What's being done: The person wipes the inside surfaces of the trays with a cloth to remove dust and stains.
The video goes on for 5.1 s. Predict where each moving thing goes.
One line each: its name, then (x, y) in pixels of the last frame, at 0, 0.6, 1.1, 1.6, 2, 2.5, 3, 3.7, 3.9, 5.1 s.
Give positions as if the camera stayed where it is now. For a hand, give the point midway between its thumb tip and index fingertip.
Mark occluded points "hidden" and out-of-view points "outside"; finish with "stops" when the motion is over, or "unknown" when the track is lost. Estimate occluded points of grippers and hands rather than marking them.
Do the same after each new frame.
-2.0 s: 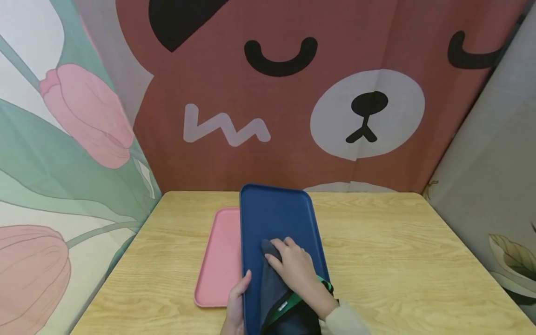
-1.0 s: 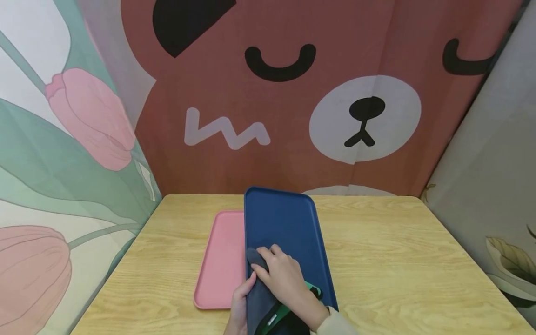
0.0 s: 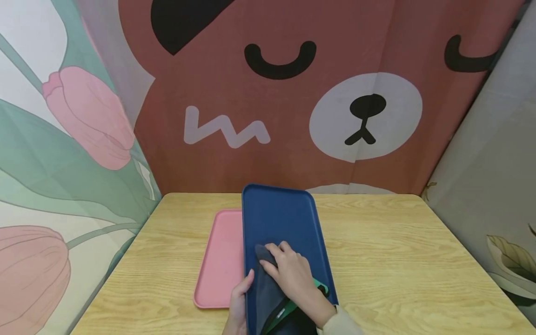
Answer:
blue tray: (284, 253) (281, 252) (279, 251) (277, 250) (274, 250) stops
gray and green cloth: (277, 299) (292, 297) (300, 296) (307, 295) (312, 293) (318, 292) (318, 291) (316, 293) (315, 294) (307, 298)
left hand: (262, 269) (259, 269) (258, 271) (255, 272) (254, 277) stops
right hand: (263, 256) (278, 253) (287, 250) (296, 249) (302, 249) (309, 247) (310, 247) (308, 249) (306, 250) (298, 256)

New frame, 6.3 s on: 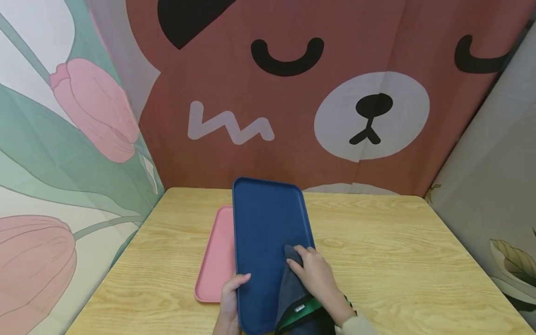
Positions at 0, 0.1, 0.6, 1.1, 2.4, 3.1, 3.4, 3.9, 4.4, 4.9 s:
gray and green cloth: (301, 298) (300, 298) (294, 300) (291, 302) (282, 306) (278, 309) (277, 311) (274, 315) stops
right hand: (291, 256) (291, 257) (286, 258) (281, 262) (266, 274) (259, 281) (255, 284) (249, 293) (251, 295) (254, 294)

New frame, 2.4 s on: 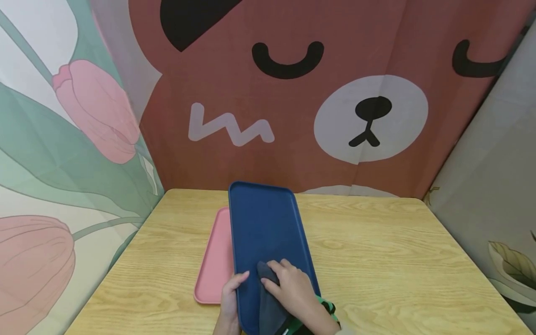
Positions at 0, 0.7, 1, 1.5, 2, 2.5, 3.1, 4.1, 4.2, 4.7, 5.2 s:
gray and green cloth: (282, 307) (278, 310) (277, 312) (274, 316) (275, 317) (276, 317) (282, 314) (298, 311) (300, 310) (311, 308) (319, 307)
right hand: (266, 275) (259, 282) (255, 285) (249, 294) (251, 296) (254, 295) (261, 291) (281, 285) (283, 284) (297, 278) (307, 273)

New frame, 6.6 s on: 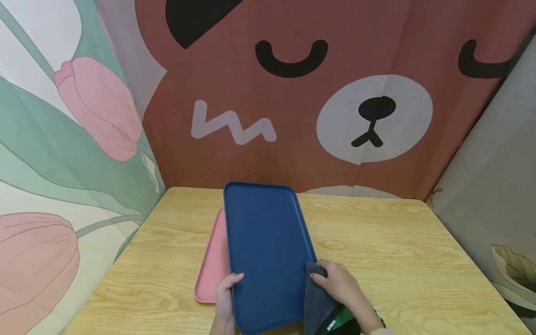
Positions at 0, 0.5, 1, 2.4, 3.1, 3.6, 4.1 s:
blue tray: (269, 248) (268, 252) (271, 256) (276, 263) (283, 263) (284, 263) (288, 262)
left hand: (247, 270) (247, 268) (251, 268) (256, 264) stops

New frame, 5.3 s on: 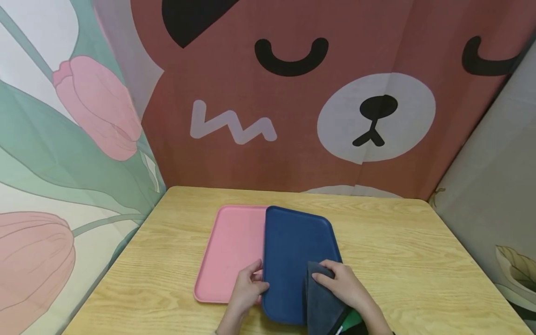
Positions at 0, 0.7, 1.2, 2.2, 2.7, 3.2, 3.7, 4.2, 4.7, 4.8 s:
blue tray: (303, 262) (314, 260) (317, 256) (323, 255) (326, 252) stops
left hand: (267, 274) (276, 273) (281, 267) (290, 262) (293, 259) (293, 259) (292, 257) (301, 269) (301, 282) (299, 284)

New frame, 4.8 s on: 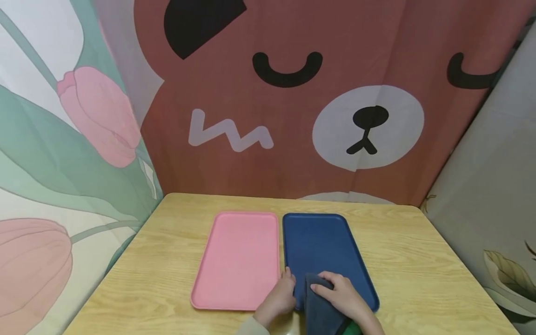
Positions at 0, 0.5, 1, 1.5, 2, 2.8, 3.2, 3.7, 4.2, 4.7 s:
gray and green cloth: (327, 312) (327, 312) (329, 312) (338, 308) (338, 308) (339, 313) stops
left hand: (295, 289) (295, 289) (298, 286) (289, 272) (257, 265) (210, 268) (198, 286) (196, 287) (194, 282) (196, 274)
right hand: (313, 285) (313, 284) (317, 283) (328, 278) (329, 278) (331, 278) (330, 279) stops

